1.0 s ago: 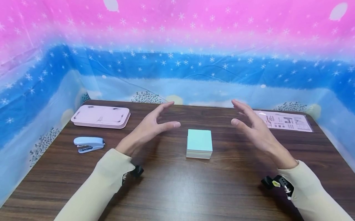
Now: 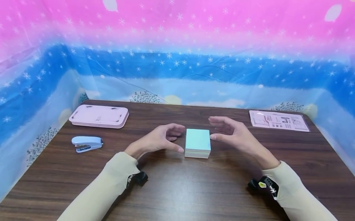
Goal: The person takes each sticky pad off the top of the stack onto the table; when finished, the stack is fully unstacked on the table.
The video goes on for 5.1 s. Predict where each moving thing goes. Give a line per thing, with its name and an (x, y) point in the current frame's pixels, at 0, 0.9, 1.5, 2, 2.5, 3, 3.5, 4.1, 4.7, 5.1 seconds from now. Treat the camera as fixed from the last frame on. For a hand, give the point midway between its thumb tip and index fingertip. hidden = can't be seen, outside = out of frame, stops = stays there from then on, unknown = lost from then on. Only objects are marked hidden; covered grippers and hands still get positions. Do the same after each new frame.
mint green sticky pad: (198, 140) (198, 140) (198, 139) (198, 139) (199, 138) (201, 137) (202, 135) (202, 126) (193, 114) (185, 111)
right hand: (206, 127) (203, 136) stops

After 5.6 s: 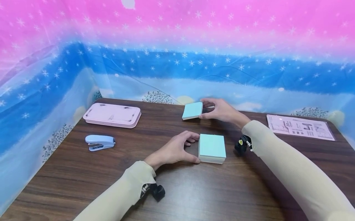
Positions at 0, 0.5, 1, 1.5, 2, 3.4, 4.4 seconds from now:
mint green sticky pad: (192, 110) (187, 111) (185, 112) stops
right hand: (195, 108) (190, 109) (188, 111) (190, 110) (206, 114) (217, 145) (216, 145)

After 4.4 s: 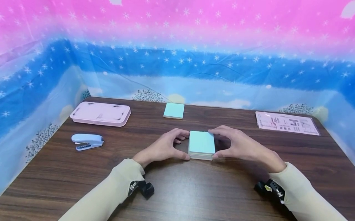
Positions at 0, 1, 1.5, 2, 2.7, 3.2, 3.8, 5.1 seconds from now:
light blue sticky pad: (202, 142) (203, 142) (203, 141) (204, 140) (206, 137) (207, 132) (205, 122) (196, 113)
right hand: (206, 142) (206, 140) (207, 139) (208, 138) (210, 135) (210, 132) (208, 121) (197, 112)

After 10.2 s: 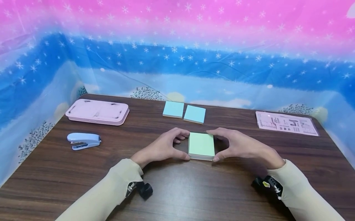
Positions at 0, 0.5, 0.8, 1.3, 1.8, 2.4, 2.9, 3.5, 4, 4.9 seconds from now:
yellow-green sticky pad: (201, 145) (201, 145) (202, 144) (202, 143) (203, 142) (205, 137) (210, 125) (215, 111) (218, 109) (220, 116)
right hand: (204, 143) (205, 143) (205, 143) (205, 142) (206, 141) (208, 136) (213, 126) (218, 114) (219, 112) (221, 116)

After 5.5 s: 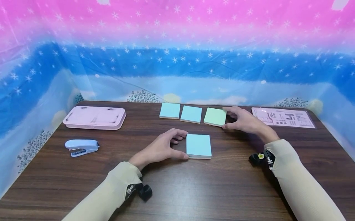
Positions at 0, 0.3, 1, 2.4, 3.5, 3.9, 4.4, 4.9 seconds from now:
right hand: (217, 117) (217, 117) (218, 111) (201, 142) stops

